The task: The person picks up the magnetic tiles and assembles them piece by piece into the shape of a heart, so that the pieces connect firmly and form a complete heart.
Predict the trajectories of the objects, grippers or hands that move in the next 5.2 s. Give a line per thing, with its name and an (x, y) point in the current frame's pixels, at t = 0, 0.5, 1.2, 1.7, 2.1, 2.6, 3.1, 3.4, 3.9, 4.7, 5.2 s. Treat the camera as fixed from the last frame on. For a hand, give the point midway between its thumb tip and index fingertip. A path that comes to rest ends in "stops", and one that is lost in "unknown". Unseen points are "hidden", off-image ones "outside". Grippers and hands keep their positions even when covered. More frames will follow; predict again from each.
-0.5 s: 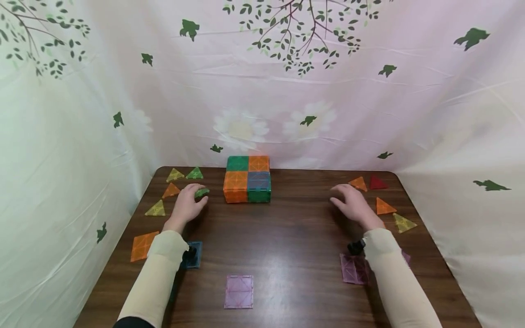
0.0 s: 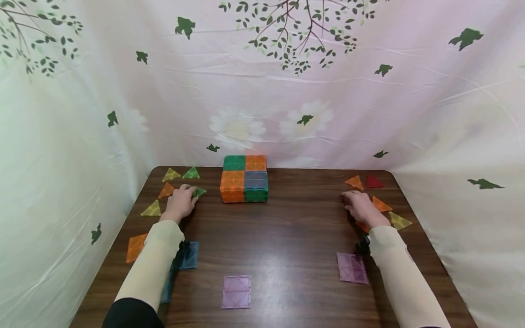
green triangle tile: (199, 192) (198, 195) (194, 197) (235, 208) (263, 205) (271, 210) stops
purple triangle tile: (346, 201) (342, 203) (313, 209) (300, 211) (288, 213) (281, 217) stops
red triangle tile: (178, 214) (178, 214) (178, 214) (178, 214) (178, 214) (178, 214) (178, 214) (179, 213) (180, 212) (198, 211) (233, 215)
left hand: (199, 193) (199, 195) (199, 200) (242, 213) (270, 212) (278, 215) (252, 205) (203, 205) (186, 212) (197, 211) (234, 215)
right hand: (350, 201) (349, 205) (322, 209) (309, 213) (297, 216) (286, 220) stops

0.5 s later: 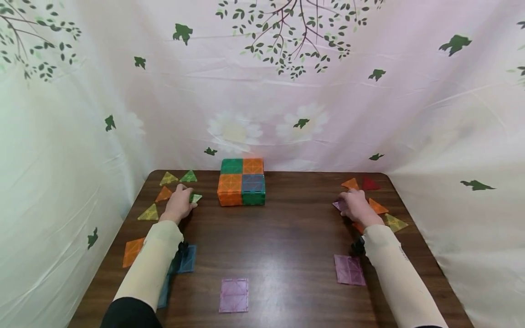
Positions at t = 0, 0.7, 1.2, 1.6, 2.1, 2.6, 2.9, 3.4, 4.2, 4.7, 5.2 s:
green triangle tile: (195, 198) (192, 200) (233, 210) (260, 207) (268, 212) stops
purple triangle tile: (339, 205) (310, 211) (297, 213) (285, 215) (278, 219) stops
red triangle tile: (176, 217) (176, 217) (176, 217) (176, 217) (176, 217) (176, 217) (176, 216) (177, 216) (195, 214) (230, 217) (253, 218)
left hand: (196, 198) (197, 203) (239, 215) (267, 214) (275, 217) (249, 208) (200, 208) (184, 215) (195, 214) (232, 217) (255, 218)
right hand: (346, 207) (318, 211) (306, 215) (294, 219) (283, 222) stops

